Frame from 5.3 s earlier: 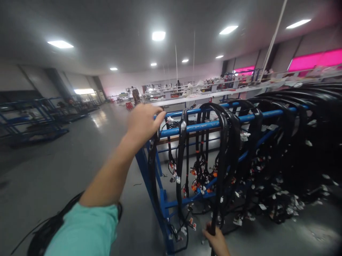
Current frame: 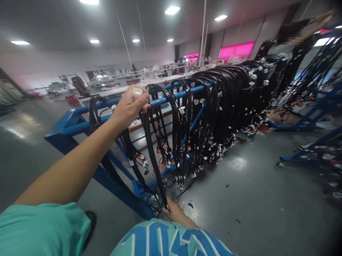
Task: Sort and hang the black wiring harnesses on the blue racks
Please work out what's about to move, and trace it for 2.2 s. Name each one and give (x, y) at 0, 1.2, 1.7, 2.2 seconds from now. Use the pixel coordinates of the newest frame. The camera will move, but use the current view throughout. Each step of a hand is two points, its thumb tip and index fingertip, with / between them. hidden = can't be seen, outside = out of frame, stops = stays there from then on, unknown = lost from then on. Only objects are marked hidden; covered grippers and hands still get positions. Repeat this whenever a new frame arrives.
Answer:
black wiring harness with white connector: (150, 142) (136, 144) (140, 140) (141, 145)
left hand: (150, 95)/(146, 97) (136, 120)/(136, 113) (136, 116)/(136, 110) (136, 116)/(135, 109)
right hand: (164, 213)/(160, 201) (185, 135)/(187, 128) (184, 101)/(186, 97) (173, 112)/(175, 102)

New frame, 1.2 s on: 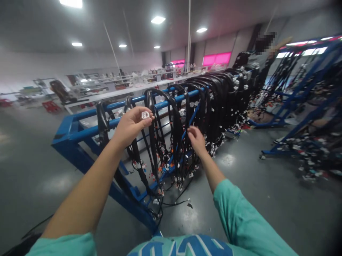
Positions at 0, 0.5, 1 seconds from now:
right hand: (188, 134)/(188, 127) (190, 103)/(190, 99) (180, 112)/(180, 103)

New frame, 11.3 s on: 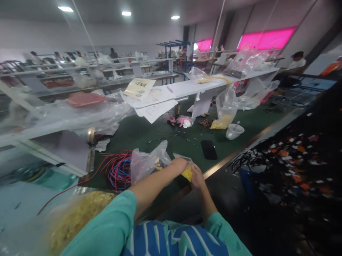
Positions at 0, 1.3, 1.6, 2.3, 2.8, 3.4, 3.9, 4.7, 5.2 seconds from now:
small clear bag of yellow parts: (186, 171) (183, 170) (185, 167) (175, 161) outside hidden hidden hidden hidden
right hand: (191, 165)/(190, 163) (187, 166)/(185, 164) (190, 163)/(188, 161) (184, 162)/(186, 157) outside unknown

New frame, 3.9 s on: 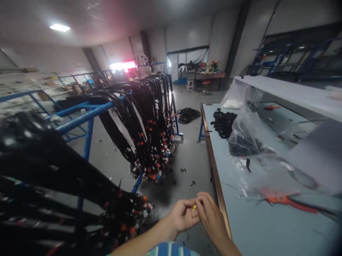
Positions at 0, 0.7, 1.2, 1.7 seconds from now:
handful of small yellow parts: (194, 208) (178, 135) hidden hidden
left hand: (197, 204)/(199, 200) (179, 133)/(180, 130) (180, 112)/(182, 111) (173, 90)/(171, 91)
right hand: (199, 203)/(196, 204) (185, 124)/(185, 129) (189, 103)/(189, 108) (185, 97)/(185, 102)

